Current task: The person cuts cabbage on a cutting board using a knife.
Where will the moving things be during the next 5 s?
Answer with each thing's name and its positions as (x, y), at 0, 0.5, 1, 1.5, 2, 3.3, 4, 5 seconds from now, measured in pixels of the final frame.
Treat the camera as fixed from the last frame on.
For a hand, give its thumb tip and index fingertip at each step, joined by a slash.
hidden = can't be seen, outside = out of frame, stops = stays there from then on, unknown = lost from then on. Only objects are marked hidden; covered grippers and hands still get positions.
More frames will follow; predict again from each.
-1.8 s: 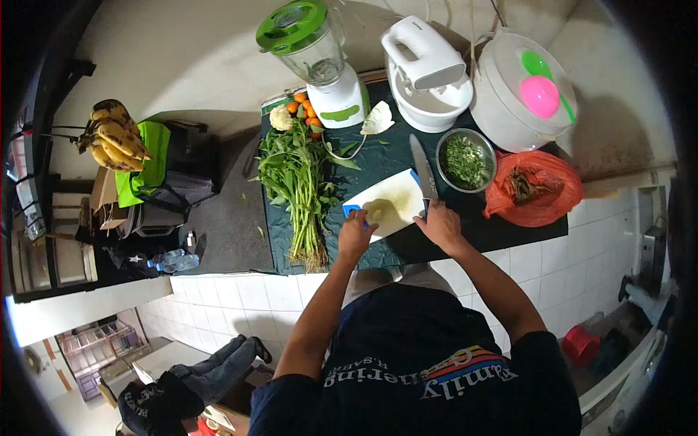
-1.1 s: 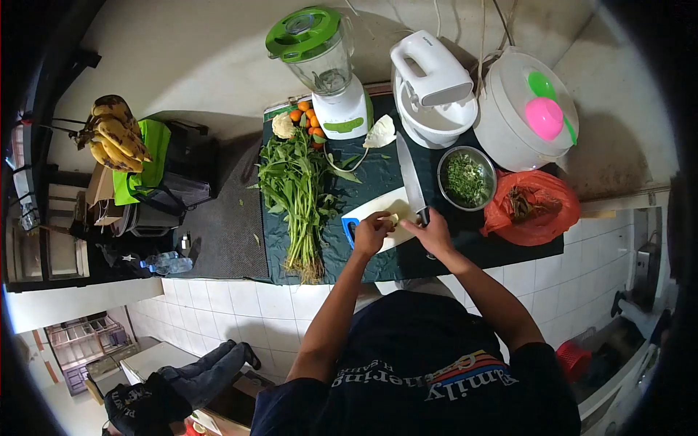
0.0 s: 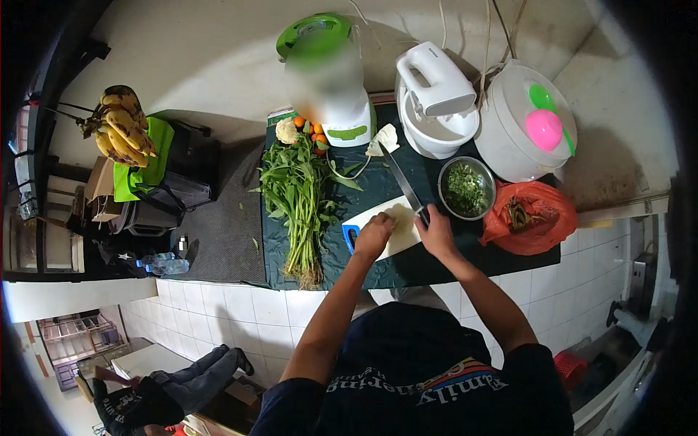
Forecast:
kitchen knife with black handle: (405, 185) (417, 218) (414, 221) (407, 222) (402, 227) stops
right hand: (416, 217)/(426, 213) (427, 248)/(436, 242) (423, 248)/(430, 243) (418, 257)/(424, 250) (412, 265)/(418, 245) (407, 272)/(411, 248) (404, 273)/(408, 251) (402, 268)/(408, 249)

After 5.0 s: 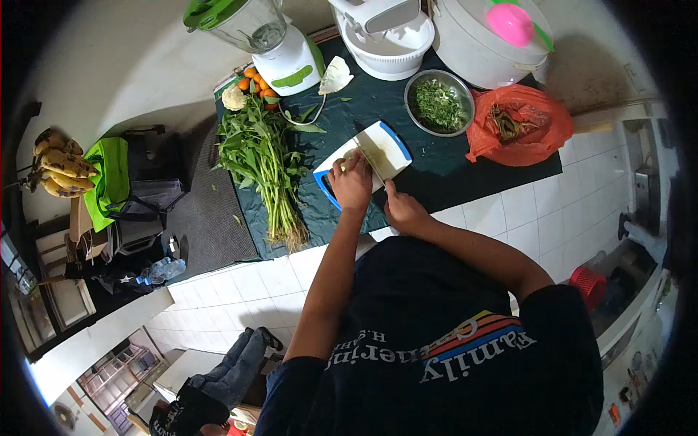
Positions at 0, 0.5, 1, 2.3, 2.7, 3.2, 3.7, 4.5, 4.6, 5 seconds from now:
kitchen knife with black handle: (372, 163) (372, 162) (371, 165) (372, 165) (372, 164) (370, 162) (373, 149) (381, 159) stops
right hand: (388, 204)/(389, 182) (388, 202)/(390, 183) (385, 199)/(389, 182) (387, 199)/(391, 186) (388, 198)/(392, 183) (395, 195)/(394, 184) (388, 168)/(392, 160) (398, 187)/(402, 175) (396, 186)/(400, 176) (390, 182)/(396, 174)

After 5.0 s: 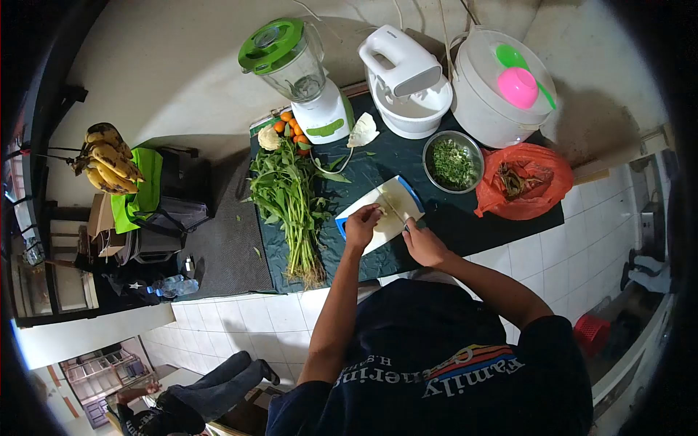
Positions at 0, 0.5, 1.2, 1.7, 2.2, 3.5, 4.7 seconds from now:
kitchen knife with black handle: (394, 210) (388, 196) (402, 195) (385, 205) (385, 176) (398, 188) (401, 187)
small pale cabbage piece: (382, 211) (375, 215) (372, 214) (367, 209) (387, 208) (386, 216) (398, 228)
left hand: (377, 212)/(376, 204) (375, 222)/(374, 214) (372, 214)/(371, 211) (364, 212)/(364, 207) (386, 214)/(381, 202) (384, 222)/(386, 218) (396, 234)/(399, 226)
right hand: (405, 232)/(410, 226) (407, 225)/(411, 218) (414, 223)/(419, 212) (400, 226)/(404, 218) (399, 211)/(405, 189) (389, 214)/(396, 211) (404, 224)/(414, 213)

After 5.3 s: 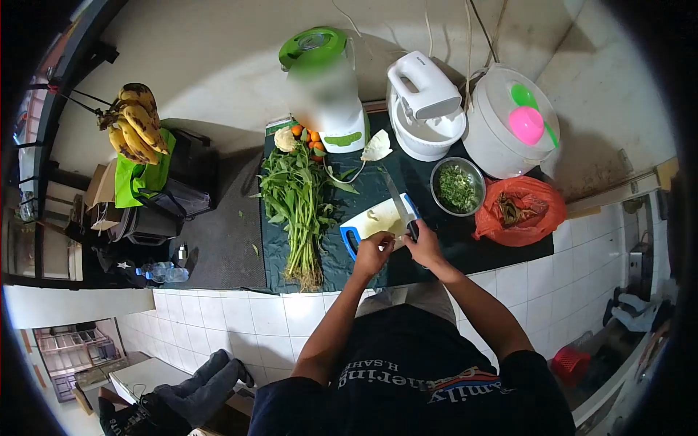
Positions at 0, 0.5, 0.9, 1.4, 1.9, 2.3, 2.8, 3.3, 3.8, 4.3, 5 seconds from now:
kitchen knife with black handle: (399, 204) (388, 195) (391, 196) (396, 199) (407, 219) (404, 221) (400, 221) (399, 219) stops
small pale cabbage piece: (390, 241) (387, 218) stops
left hand: (394, 243)/(392, 236) (388, 230)/(388, 226) (392, 229)/(391, 223) (394, 225)/(392, 223) (397, 223)/(395, 221) (396, 229)/(397, 224) (393, 232)/(395, 227) (391, 229)/(394, 225) (394, 227)/(394, 226) stops
right hand: (404, 236)/(413, 221) (396, 219)/(403, 207) (400, 221)/(405, 208) (403, 220)/(409, 209) (421, 251)/(423, 239) (411, 252)/(413, 232) (408, 255)/(409, 231) (407, 252)/(410, 229) (406, 242)/(408, 218) (404, 247)/(406, 223) (401, 246)/(403, 223)

